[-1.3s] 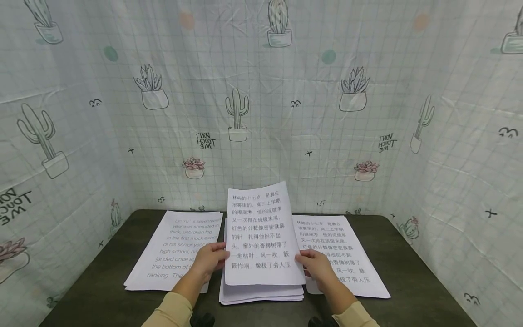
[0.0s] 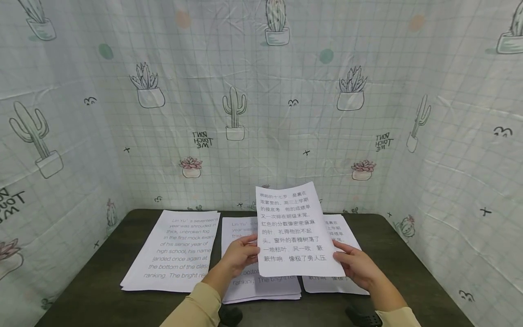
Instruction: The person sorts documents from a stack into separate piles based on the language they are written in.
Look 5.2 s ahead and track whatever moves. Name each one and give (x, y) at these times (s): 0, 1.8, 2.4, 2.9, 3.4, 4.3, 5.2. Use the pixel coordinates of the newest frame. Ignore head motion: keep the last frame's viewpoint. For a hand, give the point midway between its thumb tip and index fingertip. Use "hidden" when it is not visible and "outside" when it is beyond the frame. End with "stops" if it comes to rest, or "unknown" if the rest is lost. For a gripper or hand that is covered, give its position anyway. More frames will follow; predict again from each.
sheet with large Chinese text: (294, 231) (333, 250) stops
left hand: (269, 242) (308, 254) (309, 255) (306, 252) (287, 245) (239, 238) (227, 250)

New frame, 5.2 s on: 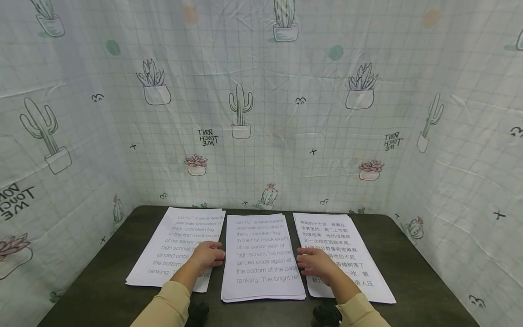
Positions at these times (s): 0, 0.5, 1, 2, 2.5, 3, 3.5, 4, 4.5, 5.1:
sheet with English text: (261, 254) (261, 254) (263, 254) (265, 240) (262, 239) (235, 232) (210, 232) (193, 237) (183, 240) (179, 248)
left hand: (232, 249) (238, 255) (240, 257) (243, 247) (239, 248) (213, 245) (187, 244) (168, 246) (158, 248) (155, 249)
right hand: (306, 254) (305, 258) (305, 259) (308, 256) (304, 248) (280, 244) (256, 246) (237, 250) (227, 254) (221, 257)

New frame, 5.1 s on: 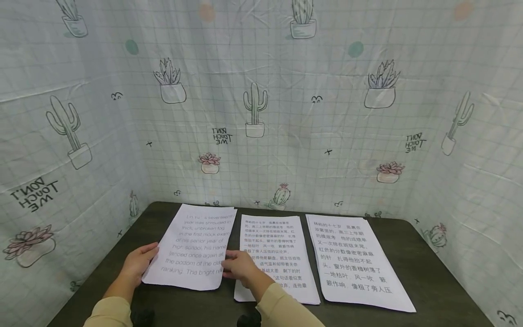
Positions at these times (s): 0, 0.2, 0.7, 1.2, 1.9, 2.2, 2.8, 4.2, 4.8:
sheet with small Chinese text: (274, 256) (274, 256) (274, 256) (274, 256) (274, 256) (274, 256) (274, 256) (283, 268) (282, 266)
left hand: (169, 245) (167, 244) (167, 238) (192, 236) (234, 244) (245, 247) (248, 252) (249, 264) (249, 263)
right hand: (233, 256) (233, 256) (237, 251) (257, 247) (284, 252) (302, 253) (322, 258) (318, 272) (318, 272)

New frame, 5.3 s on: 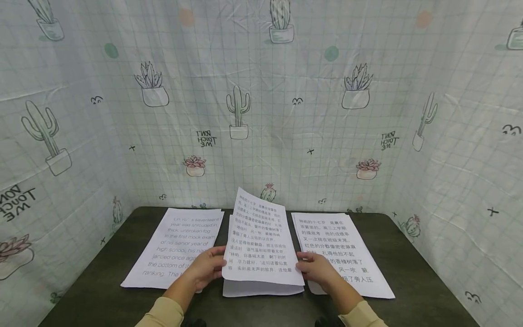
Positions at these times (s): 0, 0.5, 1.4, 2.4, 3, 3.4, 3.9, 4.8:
sheet with small Chinese text: (261, 239) (268, 232) (307, 236) (336, 243) (337, 250) stops
left hand: (237, 254) (244, 249) (282, 251) (312, 260) (315, 263) (316, 262) (306, 255) (258, 243)
right hand: (305, 260) (314, 255) (355, 259) (388, 269) (391, 271) (394, 271) (394, 263) (340, 246)

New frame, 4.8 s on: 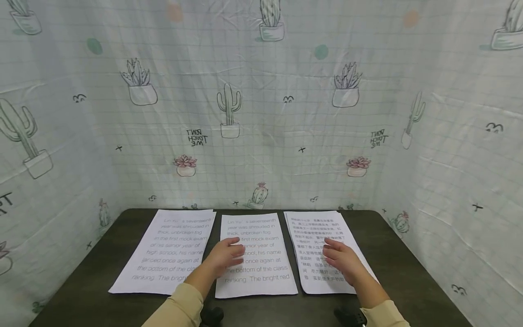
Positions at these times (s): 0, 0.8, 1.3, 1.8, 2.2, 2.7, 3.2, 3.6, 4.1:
sheet with English text: (254, 253) (254, 253) (254, 253) (252, 253) (253, 248) (240, 238) (213, 236) (196, 240) (180, 243)
left hand: (251, 243) (223, 243) (225, 253) (228, 263) (230, 262) (216, 253) (189, 250) (170, 254) (153, 256)
right hand: (332, 244) (301, 246) (300, 256) (300, 258) (297, 262) (284, 254) (256, 255) (238, 258) (223, 262)

